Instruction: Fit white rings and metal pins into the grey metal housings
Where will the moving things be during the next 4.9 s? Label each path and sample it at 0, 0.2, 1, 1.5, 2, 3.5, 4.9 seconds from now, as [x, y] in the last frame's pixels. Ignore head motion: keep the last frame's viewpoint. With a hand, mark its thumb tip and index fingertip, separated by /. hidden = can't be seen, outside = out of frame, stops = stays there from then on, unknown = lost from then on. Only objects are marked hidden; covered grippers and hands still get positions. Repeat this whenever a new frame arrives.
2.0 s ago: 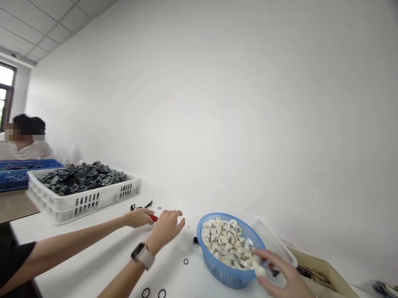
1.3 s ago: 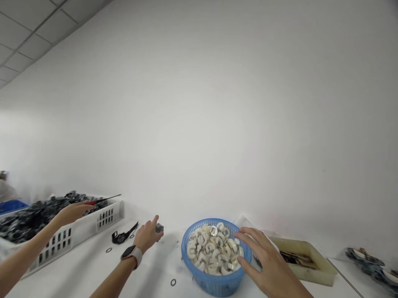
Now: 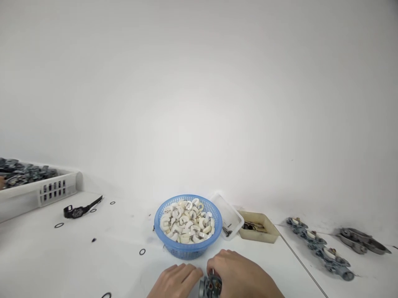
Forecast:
grey metal housing: [211, 286] [212, 290] outside [219, 296] outside stops
white plastic ring: hidden hidden hidden hidden [207, 222] [214, 297] outside
left hand: outside/[203, 281] outside/[202, 284] outside/[218, 270] outside/[216, 265] outside/[219, 279] outside/[216, 290] outside/[216, 292]
right hand: outside/[214, 282] outside/[213, 281] [222, 252]/[226, 256] [195, 220]/[197, 217] [209, 225]/[208, 220] [236, 231]/[233, 232] [222, 227]/[226, 227]

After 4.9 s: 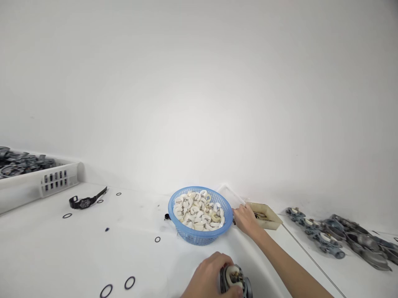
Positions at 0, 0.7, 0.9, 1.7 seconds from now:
left hand: [237, 293]/[235, 271] [240, 283]/[237, 270] stops
right hand: [230, 216]/[234, 215] [241, 260]/[241, 261] [241, 259]/[241, 260] [243, 270]/[238, 263]

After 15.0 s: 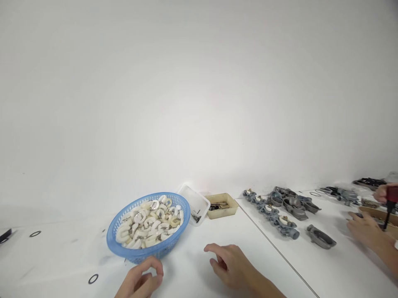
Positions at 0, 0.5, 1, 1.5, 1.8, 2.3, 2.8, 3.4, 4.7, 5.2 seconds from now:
white plastic tray: [194, 204] [194, 204] [194, 204] [194, 204] [194, 204] [194, 205] [197, 201] [217, 209] [214, 262] [214, 262]
clear plastic bag: hidden hidden hidden hidden hidden hidden hidden [195, 207] hidden [196, 197]
right hand: [214, 261]/[205, 254] [213, 259]/[204, 255] [214, 258]/[207, 255] [213, 261]/[205, 256] [212, 264]/[205, 259] [206, 200]/[205, 203] [210, 198]/[210, 203] [233, 212]/[232, 214] unknown

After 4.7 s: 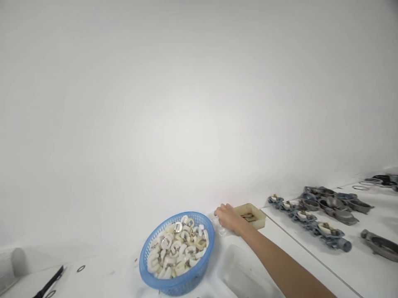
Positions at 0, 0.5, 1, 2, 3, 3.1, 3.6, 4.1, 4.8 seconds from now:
clear plastic bag: hidden [218, 212] [231, 207] [244, 257] [249, 266] [249, 268] [249, 265] [243, 256] [248, 245]

